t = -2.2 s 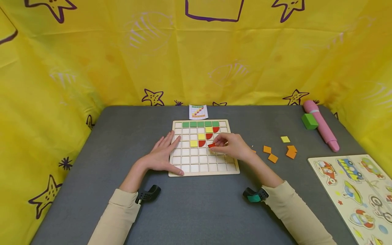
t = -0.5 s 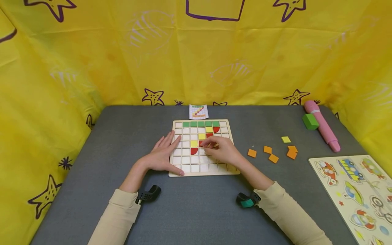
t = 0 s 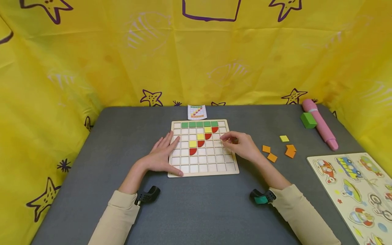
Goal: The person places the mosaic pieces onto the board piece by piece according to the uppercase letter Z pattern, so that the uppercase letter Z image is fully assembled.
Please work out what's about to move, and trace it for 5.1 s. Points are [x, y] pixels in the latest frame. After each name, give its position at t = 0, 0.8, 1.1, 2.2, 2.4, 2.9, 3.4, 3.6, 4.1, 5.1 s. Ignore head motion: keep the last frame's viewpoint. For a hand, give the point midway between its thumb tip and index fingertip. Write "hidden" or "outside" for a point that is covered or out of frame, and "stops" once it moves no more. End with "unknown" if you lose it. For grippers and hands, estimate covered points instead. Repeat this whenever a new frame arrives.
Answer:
yellow square tile: [284, 138] [282, 137] [282, 137] [242, 138] [230, 141] [205, 148] [185, 152] stops
right hand: [220, 142] [267, 134] [275, 136] [241, 138] [228, 142] [203, 150] [183, 154] [182, 154] [203, 154] [244, 151]

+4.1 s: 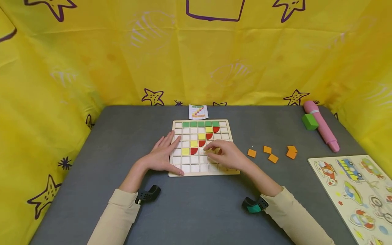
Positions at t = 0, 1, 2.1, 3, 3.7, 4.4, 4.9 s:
orange square tile: [252, 153] [247, 150] [217, 150] [185, 159] stops
right hand: [204, 153] [245, 151] [218, 153] [185, 162] [195, 158] [233, 151] [260, 147]

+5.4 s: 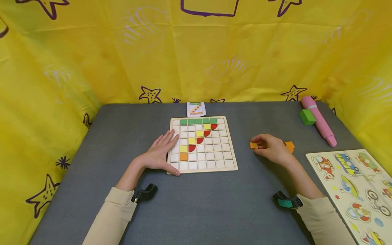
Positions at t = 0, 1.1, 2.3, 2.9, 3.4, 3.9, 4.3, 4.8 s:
orange square tile: [254, 145] [211, 153] [192, 156] stops
orange square tile: [270, 154] [270, 154] [270, 154] [270, 154] [270, 154] [269, 153] [252, 149] [249, 149]
right hand: [252, 147] [210, 155] [191, 159] [212, 155] [244, 150] [263, 151] [251, 149] [247, 149]

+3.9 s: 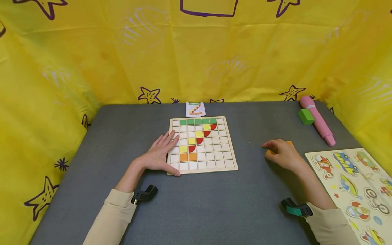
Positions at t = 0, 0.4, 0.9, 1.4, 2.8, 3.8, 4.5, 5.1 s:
orange square tile: [269, 153] [252, 149] [249, 149] [237, 149] [201, 155] stops
orange square tile: [290, 143] [290, 143] [290, 143] [290, 143] [290, 143] [290, 143] [287, 142] [256, 144]
orange square tile: [289, 150] [289, 150] [289, 150] [289, 150] [289, 150] [289, 150] [273, 152] [260, 153]
right hand: [263, 151] [251, 149] [247, 149] [235, 149] [199, 157] [250, 143] [280, 140] [252, 144]

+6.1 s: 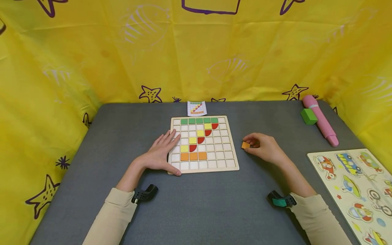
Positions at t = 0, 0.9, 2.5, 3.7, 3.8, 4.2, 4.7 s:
orange square tile: [246, 146] [213, 155] stops
orange square tile: hidden [260, 152] [260, 152] [254, 151] [253, 151] [241, 151] [225, 154]
right hand: [243, 145] [210, 156] [247, 151] [251, 152] [250, 152] [238, 153] [223, 156]

